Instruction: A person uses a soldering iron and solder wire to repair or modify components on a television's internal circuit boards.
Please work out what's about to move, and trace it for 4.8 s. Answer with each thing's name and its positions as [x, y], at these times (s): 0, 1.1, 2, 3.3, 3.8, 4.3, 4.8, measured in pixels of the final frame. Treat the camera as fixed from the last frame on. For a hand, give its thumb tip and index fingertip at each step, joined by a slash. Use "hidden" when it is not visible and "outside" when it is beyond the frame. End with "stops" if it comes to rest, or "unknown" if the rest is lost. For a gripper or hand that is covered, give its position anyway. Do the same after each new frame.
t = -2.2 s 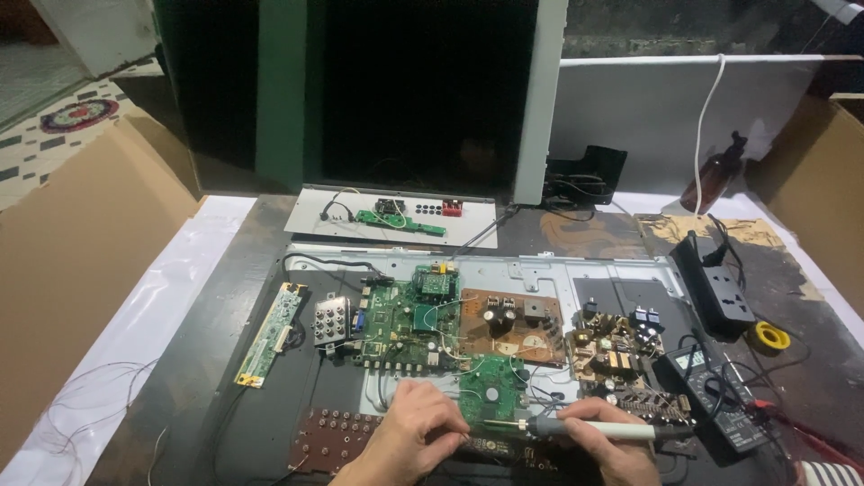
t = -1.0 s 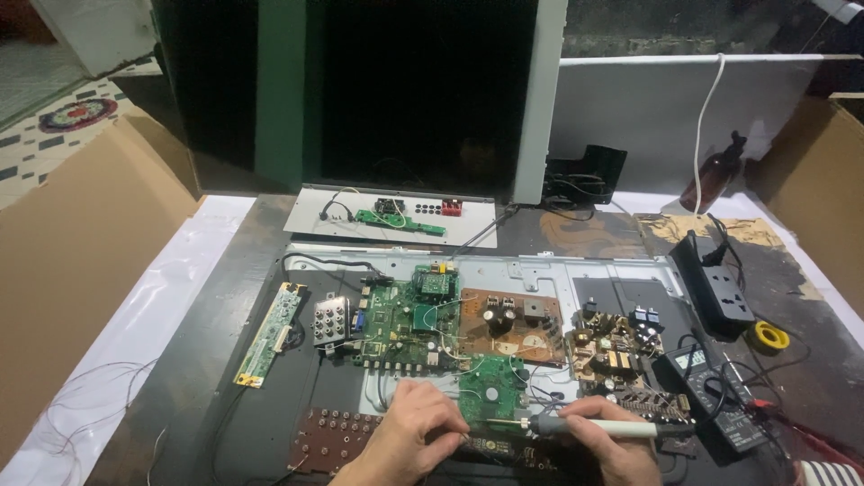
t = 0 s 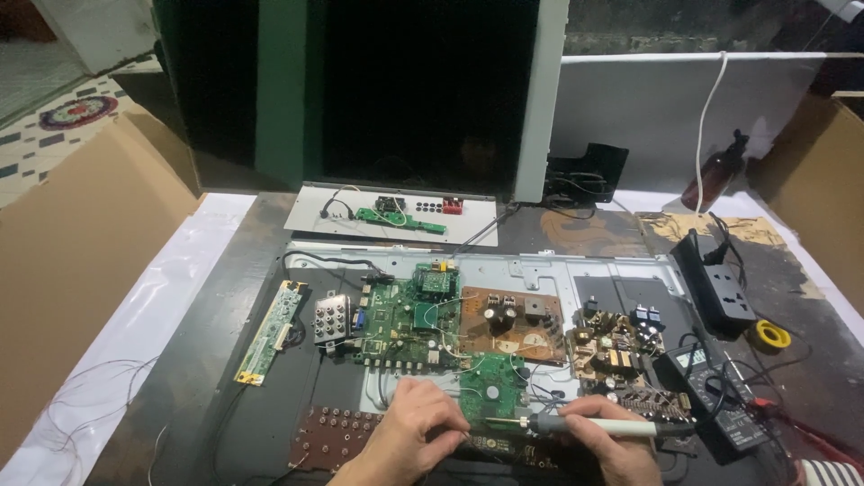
thin solder wire: [471, 435] [471, 434] [471, 433] [472, 433] [451, 398] [466, 388] [465, 387]
left hand: [469, 435]/[465, 433] [469, 433]/[464, 433] [468, 434]/[465, 432] [468, 433]/[465, 433] [449, 407]/[455, 400] [467, 389]/[467, 382] [464, 385]/[452, 395]

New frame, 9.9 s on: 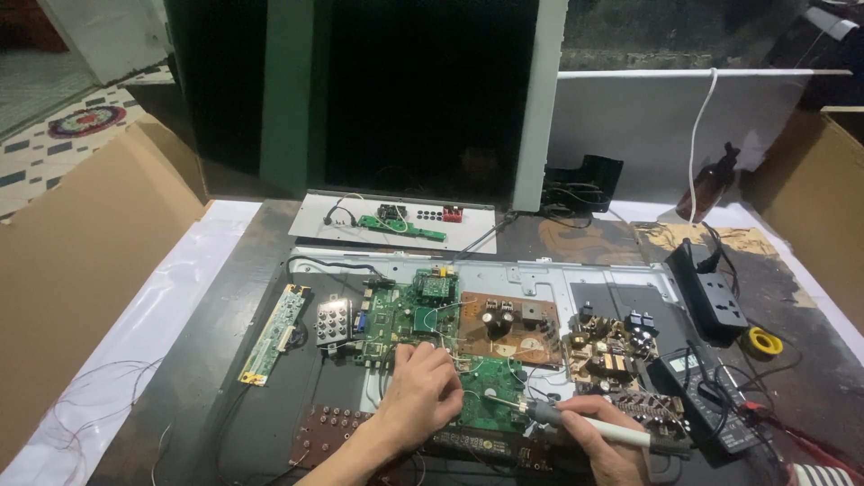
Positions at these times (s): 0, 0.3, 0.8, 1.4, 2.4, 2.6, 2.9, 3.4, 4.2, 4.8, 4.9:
white and gray soldering iron: [578, 423] [578, 423] [579, 422] [584, 402] [576, 400] stops
thin solder wire: [464, 390] [464, 389] [464, 389] [482, 376] stops
left hand: [457, 387]/[450, 396] [456, 386]/[450, 396] [457, 388]/[450, 397] [481, 383]/[475, 372] stops
right hand: [568, 411]/[559, 411] [569, 411]/[559, 409] [570, 410]/[560, 409] [571, 392]/[560, 384] [565, 390]/[551, 388] [564, 392]/[549, 391] [566, 392]/[550, 389] [567, 392]/[552, 388] stops

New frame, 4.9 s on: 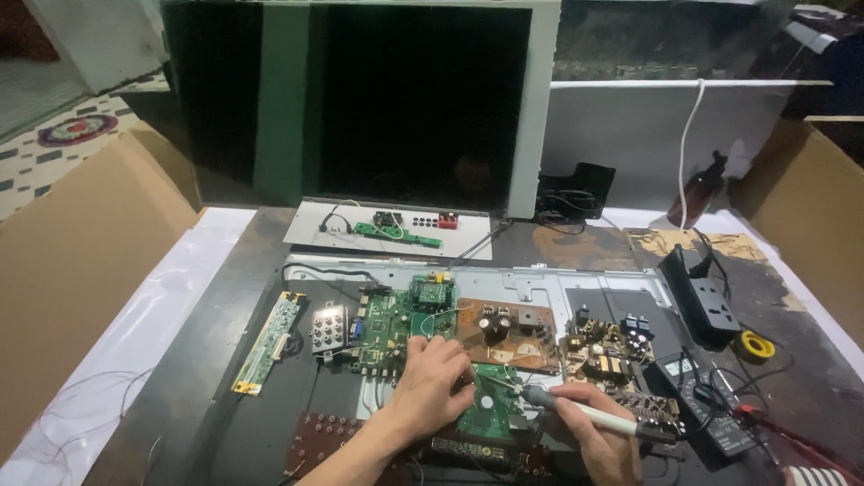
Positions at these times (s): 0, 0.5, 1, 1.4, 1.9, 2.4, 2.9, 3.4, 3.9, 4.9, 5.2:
white and gray soldering iron: [572, 409] [574, 411] [573, 410] [573, 411] [572, 411] [573, 411] [572, 413] [572, 410] [584, 417] [579, 404] [560, 369]
thin solder wire: [475, 382] [476, 385] [476, 383] [475, 381] [475, 383] [476, 383] [474, 384] [475, 384] [475, 385] [442, 364] [450, 343]
left hand: [474, 385]/[466, 383] [474, 386]/[468, 380] [474, 387]/[467, 385] [472, 387]/[469, 382] [471, 385]/[467, 385] [471, 386]/[467, 384] [471, 385]/[466, 384] [472, 385]/[467, 383] [473, 386]/[467, 383] [442, 366]/[434, 369] [452, 350]/[448, 342]
right hand: [562, 399]/[551, 399] [563, 398]/[549, 400] [561, 401]/[546, 396] [561, 402]/[549, 399] [561, 403]/[549, 398] [560, 403]/[549, 397] [562, 403]/[549, 398] [561, 403]/[549, 398] [576, 406]/[564, 402] [567, 394]/[558, 391] [549, 363]/[539, 357]

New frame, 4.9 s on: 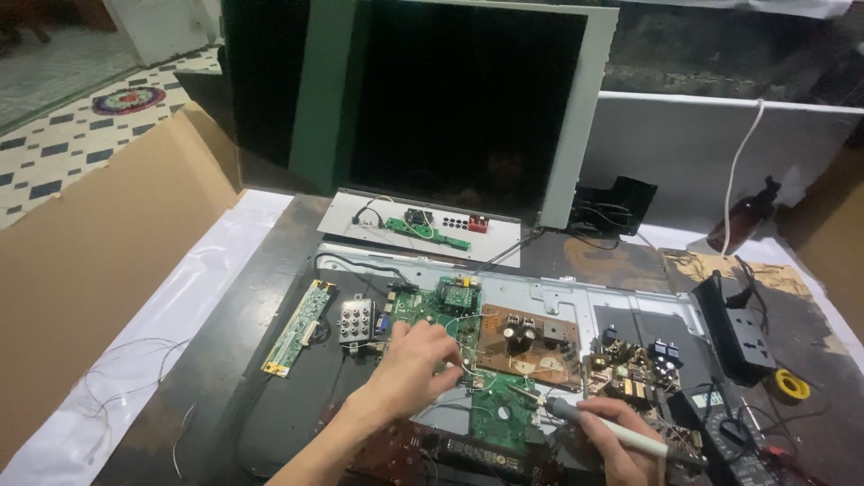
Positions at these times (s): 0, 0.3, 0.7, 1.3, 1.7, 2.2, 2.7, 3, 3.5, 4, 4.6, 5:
white and gray soldering iron: [597, 424] [581, 387] [573, 391] stops
thin solder wire: [463, 369] [472, 348] stops
left hand: [462, 370]/[455, 372] [474, 355]/[471, 346] [480, 361]/[476, 352] [479, 358]/[469, 358] [476, 354]/[465, 358] stops
right hand: [586, 412]/[577, 408] [570, 380]/[560, 372] [563, 383]/[553, 376] [566, 378]/[554, 378] [566, 378]/[554, 377] stops

